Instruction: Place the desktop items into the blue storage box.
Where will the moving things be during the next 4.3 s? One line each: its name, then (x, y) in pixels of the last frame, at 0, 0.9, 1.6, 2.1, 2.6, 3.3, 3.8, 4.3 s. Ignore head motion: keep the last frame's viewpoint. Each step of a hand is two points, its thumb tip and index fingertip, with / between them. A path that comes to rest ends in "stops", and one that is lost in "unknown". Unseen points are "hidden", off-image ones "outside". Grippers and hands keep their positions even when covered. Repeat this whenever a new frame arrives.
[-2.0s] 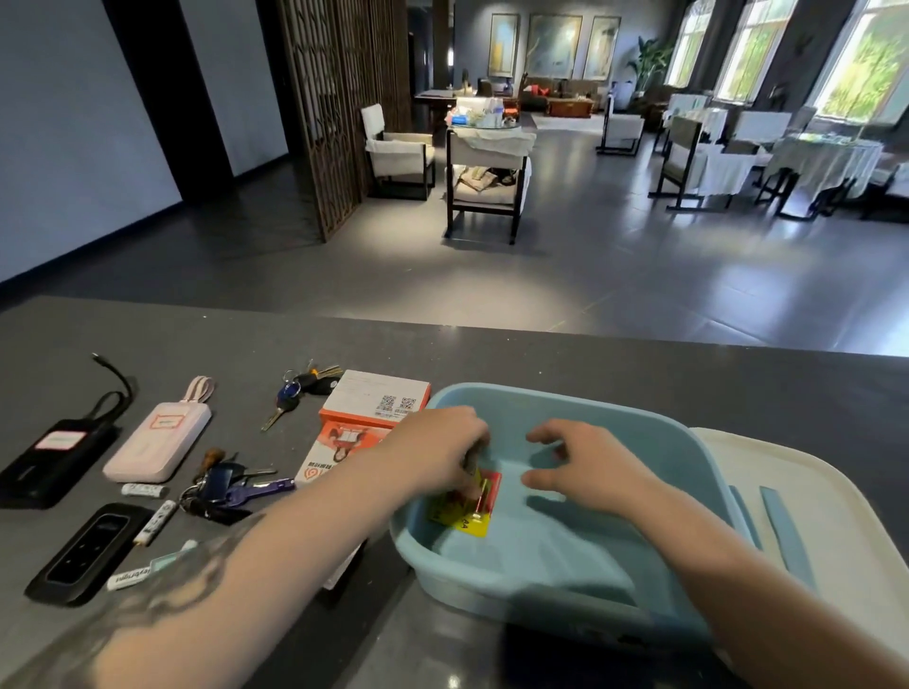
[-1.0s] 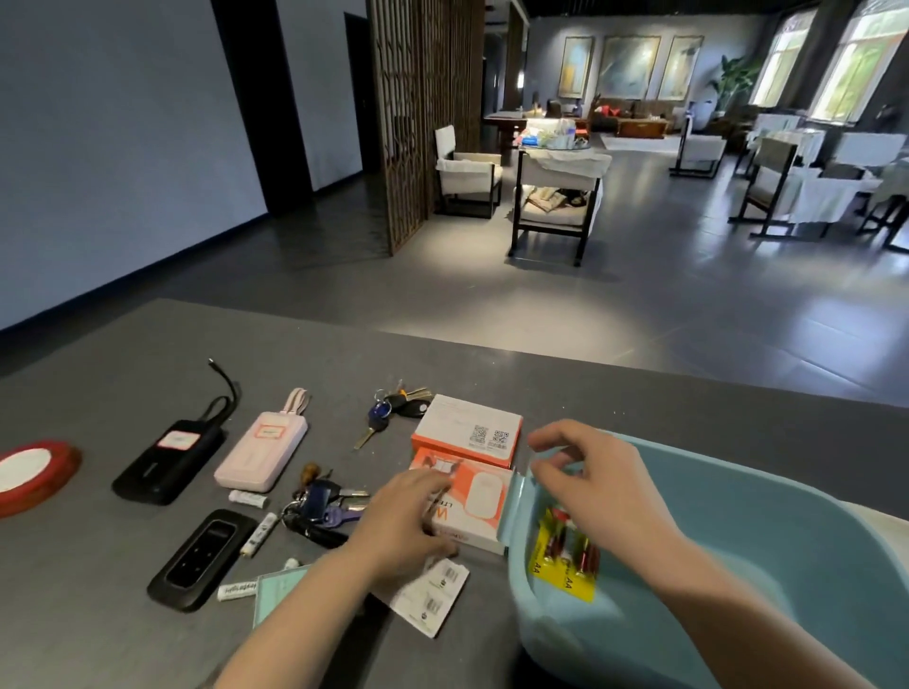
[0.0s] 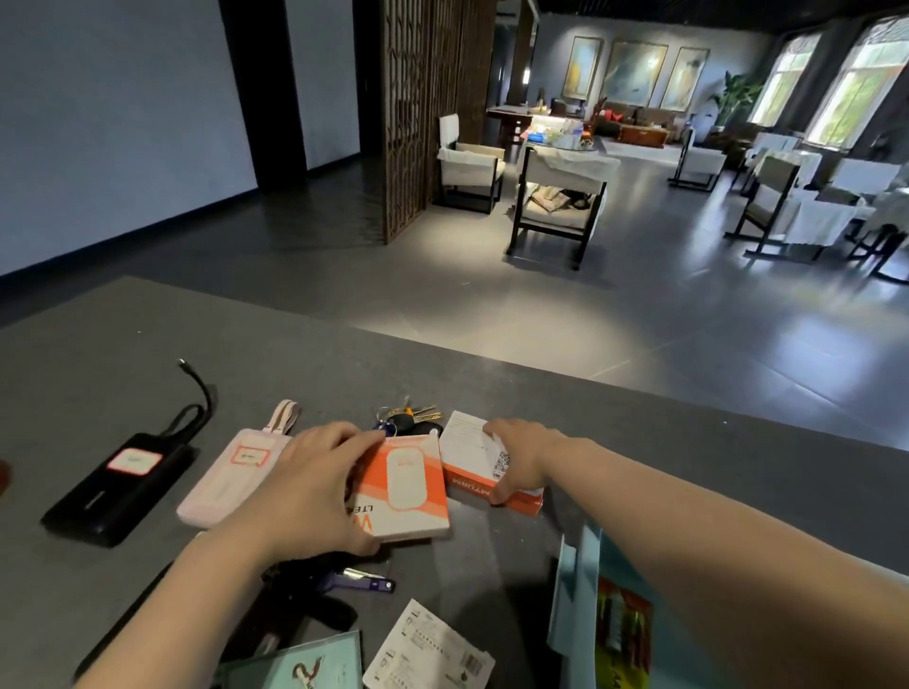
orange and white WiFi box: (398, 489) (855, 643) outside outside outside stops
white and orange box with QR codes: (486, 460) outside outside stops
mint green card case: (295, 668) (295, 668) (295, 668) (295, 668) (295, 668) outside (353, 673) (594, 674)
white printed blister pack: (429, 654) (429, 654) (429, 654) (429, 654) (429, 654) (399, 683) outside (719, 634)
left hand: (379, 549)/(388, 425) outside/(701, 483) outside/(790, 576) outside/(865, 657) outside outside/(310, 625) outside/(339, 614) outside/(572, 599)
right hand: (490, 501)/(486, 426) outside outside outside outside outside/(419, 612) outside (689, 667)/(699, 564)

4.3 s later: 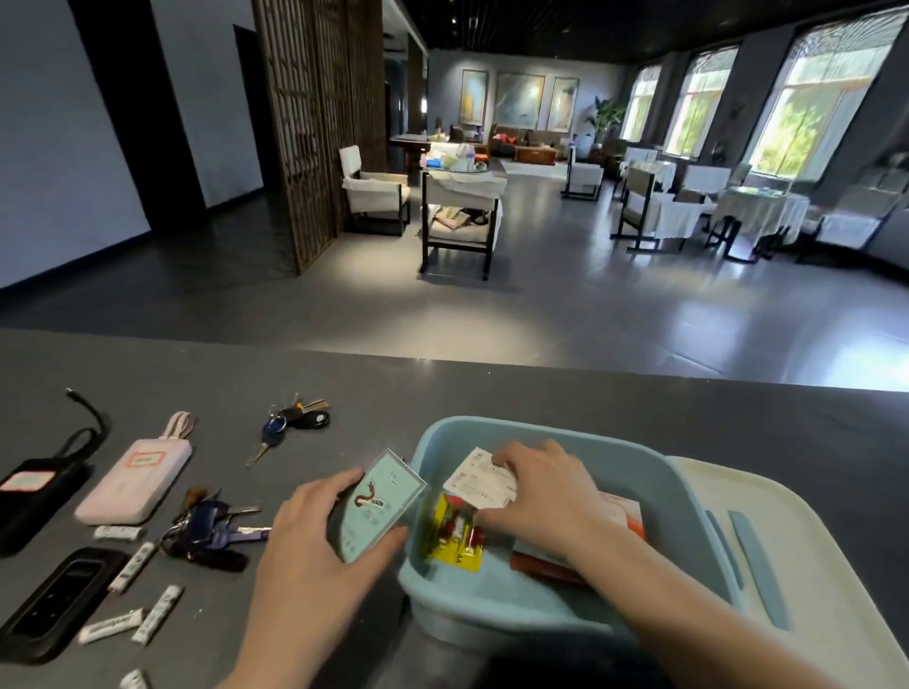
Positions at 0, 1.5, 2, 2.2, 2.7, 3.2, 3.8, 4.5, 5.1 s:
mint green card case: (378, 503) (383, 498) (481, 467) (491, 480) (489, 495) (476, 501) (460, 509) stops
white printed blister pack: (480, 482) (446, 517) (443, 527) stops
small key bunch with blue key and black fob: (291, 422) (291, 422) (291, 422) (291, 422) (291, 422) (291, 422) (291, 422) (291, 422) (268, 443)
left hand: (406, 537)/(371, 469) (411, 532)/(380, 470) (503, 494)/(472, 427) (505, 493)/(473, 459) (479, 508)/(460, 502) (466, 506)/(462, 503) (265, 573)/(264, 557) (171, 516)/(179, 508) (172, 504)/(168, 514)
right hand: (472, 512)/(488, 454) (450, 554)/(452, 487) (547, 489)/(552, 449) (560, 498)/(563, 450) (548, 507)/(543, 464) (543, 568)/(515, 513) (345, 594)/(312, 552) (265, 449)/(255, 429) (274, 436)/(277, 432)

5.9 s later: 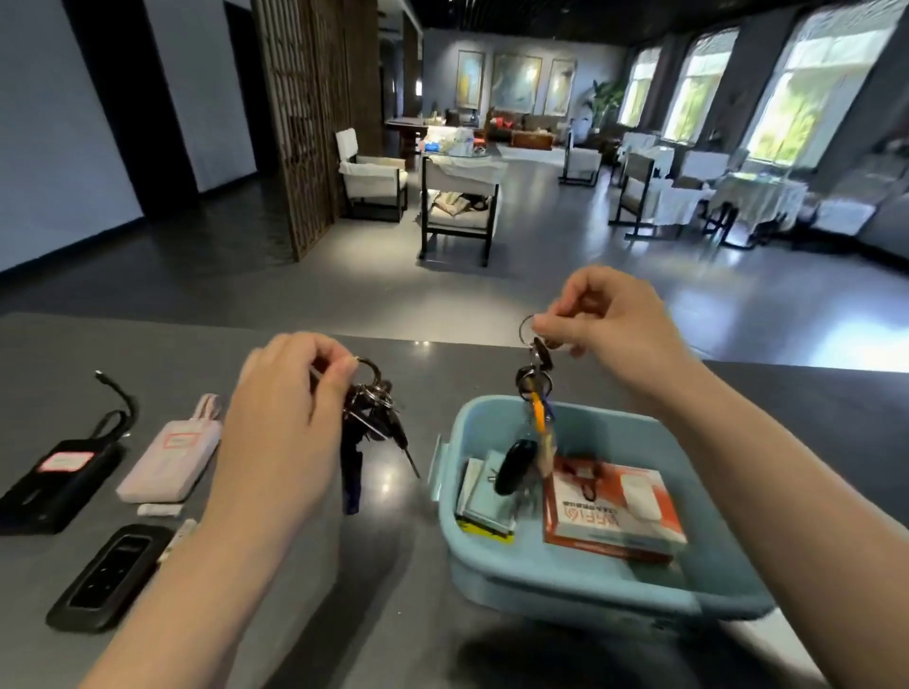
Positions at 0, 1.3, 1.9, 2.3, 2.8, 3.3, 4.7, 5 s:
small key bunch with blue key and black fob: (531, 419) (550, 544) stops
large key bunch with purple key: (366, 423) (552, 472) (548, 491) (544, 498) stops
white AA battery: (206, 651) (206, 651) (206, 651) (206, 651) (206, 651) (208, 661) (540, 469) (501, 466)
white AA battery: (218, 583) (218, 583) (218, 583) (218, 583) (218, 583) (210, 583) (631, 481) (551, 455)
left hand: (347, 357)/(348, 372) (549, 408)/(545, 420) (542, 440)/(541, 442) (453, 433)/(460, 432) (158, 594)/(169, 585) (228, 687)/(197, 614) (568, 497)/(540, 450) (510, 480)/(503, 446)
right hand: (530, 329)/(564, 317) (594, 433)/(593, 426) (611, 447)/(606, 441) (614, 430)/(609, 419) (333, 552)/(320, 546) (188, 609)/(215, 553) (627, 507)/(639, 471) (550, 472)/(552, 437)

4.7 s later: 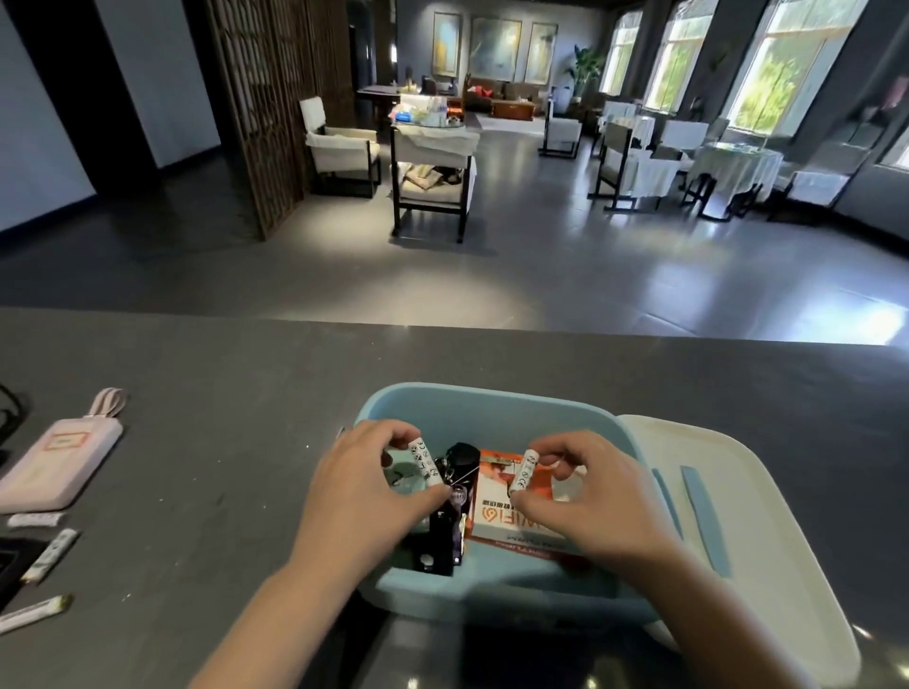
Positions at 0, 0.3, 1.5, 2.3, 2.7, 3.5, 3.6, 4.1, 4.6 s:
white AA battery: (426, 463) (403, 458) (381, 461) stops
white AA battery: (524, 472) (453, 445) (404, 458) stops
white AA battery: (31, 614) (31, 614) (31, 614) (31, 614) (21, 619) (0, 640) (16, 639) (10, 654) (193, 523)
white AA battery: (51, 555) (51, 555) (51, 555) (51, 555) (51, 555) (103, 572) (102, 584) (85, 616) (297, 518)
left hand: (450, 493)/(424, 444) (409, 474)/(406, 437) (300, 469)/(303, 451) (7, 662)/outside (56, 612)/(7, 602) (42, 646)/(14, 596) (45, 662)/(26, 584) (51, 682)/(42, 617) (253, 550)/(215, 495)
right hand: (513, 502)/(528, 462) (444, 465)/(453, 426) (398, 474)/(406, 423) (87, 624)/(57, 590) (37, 574)/(63, 527) (83, 594)/(109, 545) (83, 607)/(106, 551) (72, 649)/(82, 587) (280, 564)/(298, 483)

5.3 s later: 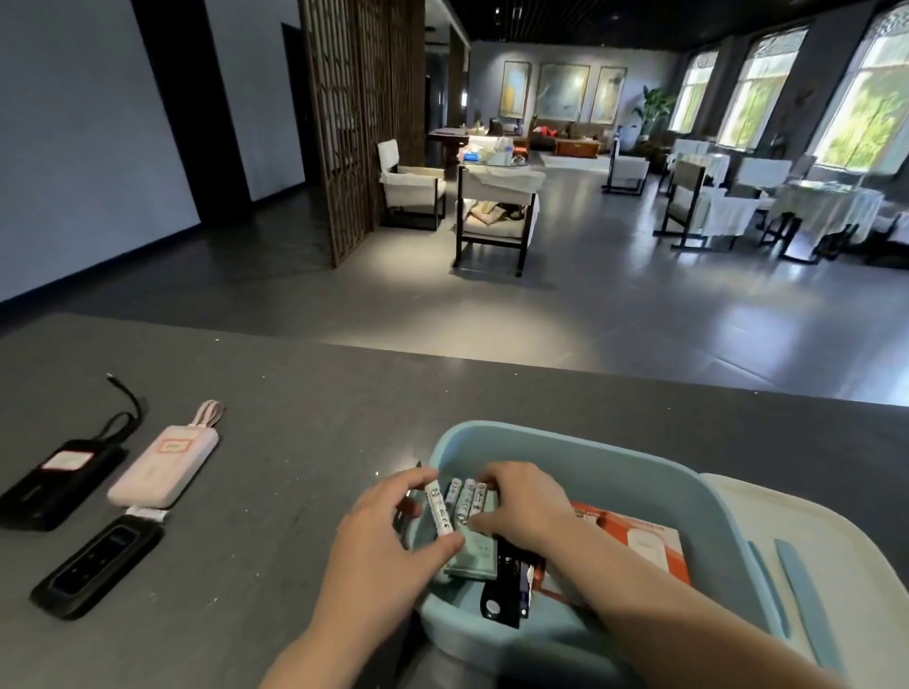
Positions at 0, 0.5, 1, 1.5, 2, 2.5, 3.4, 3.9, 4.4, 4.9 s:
white AA battery: (439, 509) (478, 503) stops
white AA battery: (479, 500) (491, 503) (503, 507) stops
white AA battery: (146, 513) (146, 513) (146, 513) (146, 513) (146, 513) (139, 525) (108, 534) (522, 500) (511, 504) (514, 503)
black pocket WiFi hotspot: (98, 565) (98, 565) (98, 565) (98, 565) (101, 565) (35, 602) (57, 589) (350, 504) (431, 478) (529, 504)
left hand: (461, 543)/(446, 478) (480, 511)/(486, 475) (496, 490)/(497, 463) (159, 626)/(152, 595) (105, 593)/(70, 539) (70, 618)/outside (78, 643)/(63, 534) (398, 575)/(355, 446) (474, 542)/(418, 414) (567, 589)/(526, 444)
right hand: (469, 519)/(477, 484) (552, 508)/(545, 467) (549, 516)/(537, 478) (292, 583)/(272, 534) (152, 605)/(132, 572) (148, 537)/(138, 512) (70, 574)/(125, 522) (505, 529)/(533, 491) (518, 524)/(526, 495) (600, 481)/(608, 438)

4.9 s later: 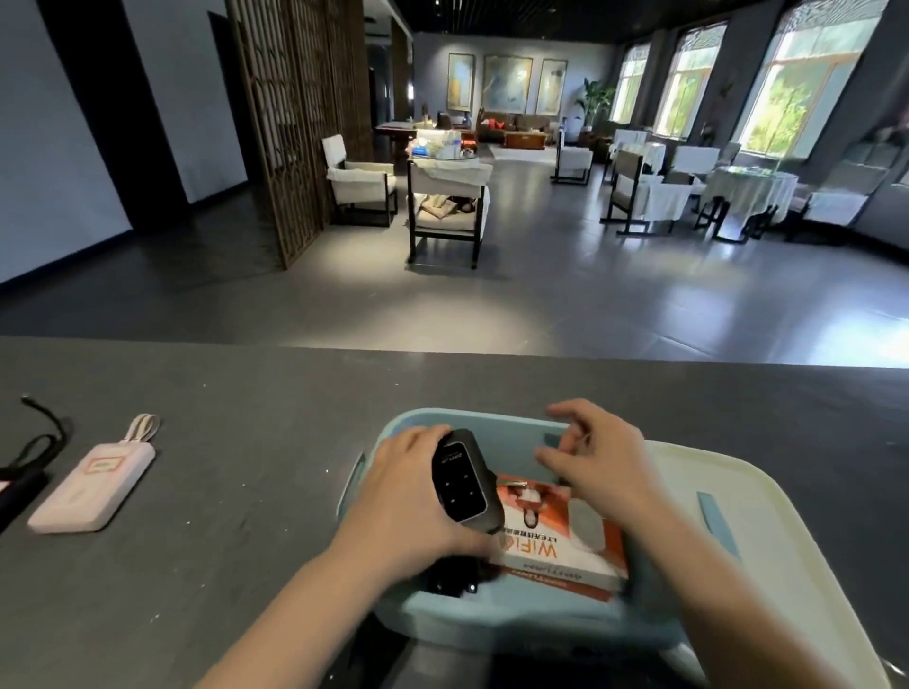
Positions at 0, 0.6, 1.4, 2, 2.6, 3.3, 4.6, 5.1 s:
black pocket WiFi hotspot: (464, 480) (578, 505) (559, 494) stops
pink power bank: (92, 486) (92, 486) (92, 486) (92, 486) (101, 481) (145, 542) (543, 565) (525, 592)
black power bank with cable: (14, 497) (14, 497) (14, 497) (14, 497) (8, 500) (45, 547) (369, 452) (389, 466)
left hand: (502, 555)/(464, 425) (600, 554)/(581, 470) (548, 483)/(570, 457) (79, 613)/(84, 563) outside (46, 550)/outside (413, 491)/(356, 420) (438, 505)/(392, 429)
right hand: (537, 454)/(543, 413) (644, 518)/(651, 482) (592, 512)/(598, 473) (229, 614)/(194, 582) (32, 514)/(99, 440) (84, 558)/(124, 498) (538, 608)/(492, 523) (519, 589)/(478, 545)

